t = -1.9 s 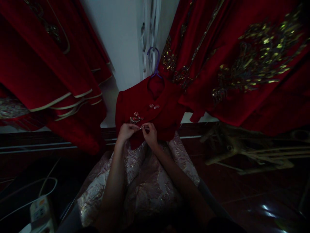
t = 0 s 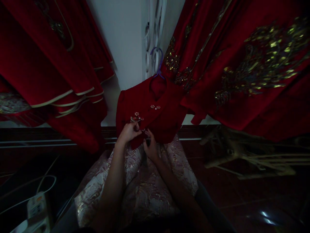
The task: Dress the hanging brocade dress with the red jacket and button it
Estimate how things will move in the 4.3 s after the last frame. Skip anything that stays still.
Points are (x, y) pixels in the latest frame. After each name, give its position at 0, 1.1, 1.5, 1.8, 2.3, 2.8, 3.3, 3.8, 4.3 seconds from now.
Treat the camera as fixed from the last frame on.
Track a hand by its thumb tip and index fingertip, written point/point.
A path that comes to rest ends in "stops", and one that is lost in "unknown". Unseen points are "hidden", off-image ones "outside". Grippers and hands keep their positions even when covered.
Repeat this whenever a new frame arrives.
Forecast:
red jacket with jeweled buttons: (151, 113) (151, 113) (151, 113) (151, 113) (155, 118) (157, 115) stops
left hand: (140, 131)/(139, 130) (137, 117)/(139, 117) (136, 117)/(139, 117) (138, 119)/(138, 119) (159, 109)/(158, 105) stops
right hand: (145, 140)/(148, 130) (156, 139)/(152, 136) (155, 139)/(152, 136) (155, 139)/(152, 136) (166, 142)/(162, 139) (166, 144)/(164, 141) stops

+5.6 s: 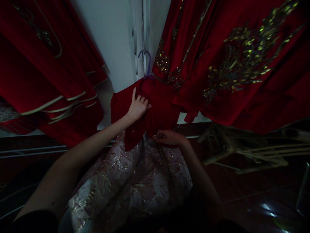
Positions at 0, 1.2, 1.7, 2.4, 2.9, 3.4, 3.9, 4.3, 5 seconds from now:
red jacket with jeweled buttons: (150, 114) (150, 114) (141, 93) (142, 95) (120, 127) (121, 133) (119, 126) (114, 130) (119, 128)
pink and gold brocade dress: (138, 177) (138, 177) (138, 177) (140, 169) (140, 170) (141, 170) (143, 170) stops
left hand: (148, 106)/(150, 104) (150, 107)/(149, 106) (133, 112)/(135, 110) unknown
right hand: (157, 141)/(156, 139) (151, 135)/(151, 132) (149, 93)/(159, 93) (175, 99)/(175, 97) (181, 95)/(181, 94) (179, 108)/(179, 108) (180, 111)/(178, 111) (189, 109)/(188, 109) (189, 103)/(187, 103)

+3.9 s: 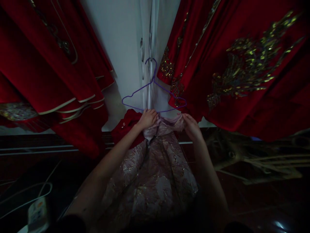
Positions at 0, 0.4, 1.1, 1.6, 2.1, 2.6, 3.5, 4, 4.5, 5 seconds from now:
red jacket with jeweled buttons: (125, 128) (120, 131) (125, 130) (125, 130) (125, 130) (125, 130) (128, 137) (124, 129) (135, 119) (132, 118)
pink and gold brocade dress: (147, 172) (148, 175) (147, 174) (146, 172) (144, 173) (143, 174) (145, 171) (148, 170) (149, 165) (146, 171)
left hand: (157, 115)/(156, 116) (148, 123)/(148, 124) (155, 126)/(155, 127) (163, 119)/(162, 121) (117, 102)/(119, 107) (114, 105)/(117, 108) (126, 116)/(128, 117) (120, 106)/(119, 109) (145, 81)/(142, 86) (142, 84)/(143, 87)
right hand: (184, 115)/(183, 116) (193, 114)/(192, 114) (193, 108)/(191, 108) (178, 93)/(177, 94) (179, 94)/(179, 95) (179, 94)/(179, 96) (179, 94)/(179, 96) (179, 94)/(178, 96) (177, 92)/(179, 99) (150, 107)/(152, 109)

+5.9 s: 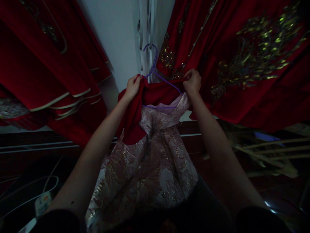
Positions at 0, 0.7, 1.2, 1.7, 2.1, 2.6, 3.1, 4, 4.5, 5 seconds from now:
red jacket with jeweled buttons: (140, 100) (147, 99) (149, 100) (152, 110) stops
left hand: (143, 73)/(140, 82) (139, 83)/(141, 87) (135, 95)/(137, 95) (153, 95)/(153, 96) (150, 98)/(149, 98) (150, 98)/(151, 97) (156, 100)/(154, 97) (156, 102)/(157, 100) stops
right hand: (188, 81)/(186, 77) (166, 105)/(169, 103) (154, 109)/(157, 106) (153, 104)/(155, 100) (154, 100)/(155, 97) (154, 99)/(156, 96) (158, 98)/(158, 94) (157, 100)/(158, 95) (158, 99)/(159, 94) (159, 101)/(160, 95)

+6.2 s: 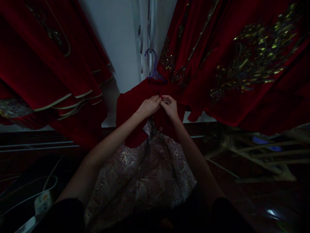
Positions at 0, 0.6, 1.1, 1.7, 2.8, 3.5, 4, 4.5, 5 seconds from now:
red jacket with jeweled buttons: (156, 115) (151, 110) (150, 112) (149, 110) (149, 109) (149, 109) (149, 113) stops
left hand: (159, 105)/(160, 104) (145, 120)/(144, 115) (145, 119)/(140, 114) (146, 118)/(145, 117) (142, 119)/(140, 114) (140, 118)/(141, 115) (134, 123)/(135, 121) (142, 134)/(141, 129) (147, 130)/(146, 127)
right hand: (160, 102)/(161, 97) (151, 125)/(153, 114) (157, 119)/(160, 116) (147, 121)/(150, 117) (145, 115)/(144, 113) (144, 115)/(144, 115) (156, 123)/(156, 122) (153, 132)/(151, 126) (152, 133)/(153, 131)

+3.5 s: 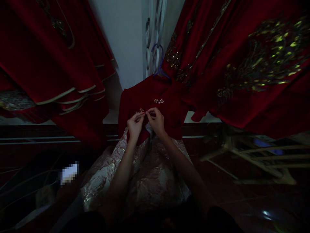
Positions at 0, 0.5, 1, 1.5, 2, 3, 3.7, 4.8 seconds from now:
left hand: (144, 116)/(144, 113) (138, 121)/(139, 118) (145, 132)/(144, 127) (149, 129)/(149, 125) (151, 127)/(150, 125) (149, 128)/(149, 126) (150, 129)/(149, 129) (149, 134)/(148, 130)
right hand: (148, 113)/(148, 113) (161, 122)/(160, 120) (156, 131)/(155, 125) (155, 132)/(156, 129) (160, 124)/(159, 121) (156, 126)/(155, 123) (153, 127)/(152, 125) (153, 130)/(153, 128)

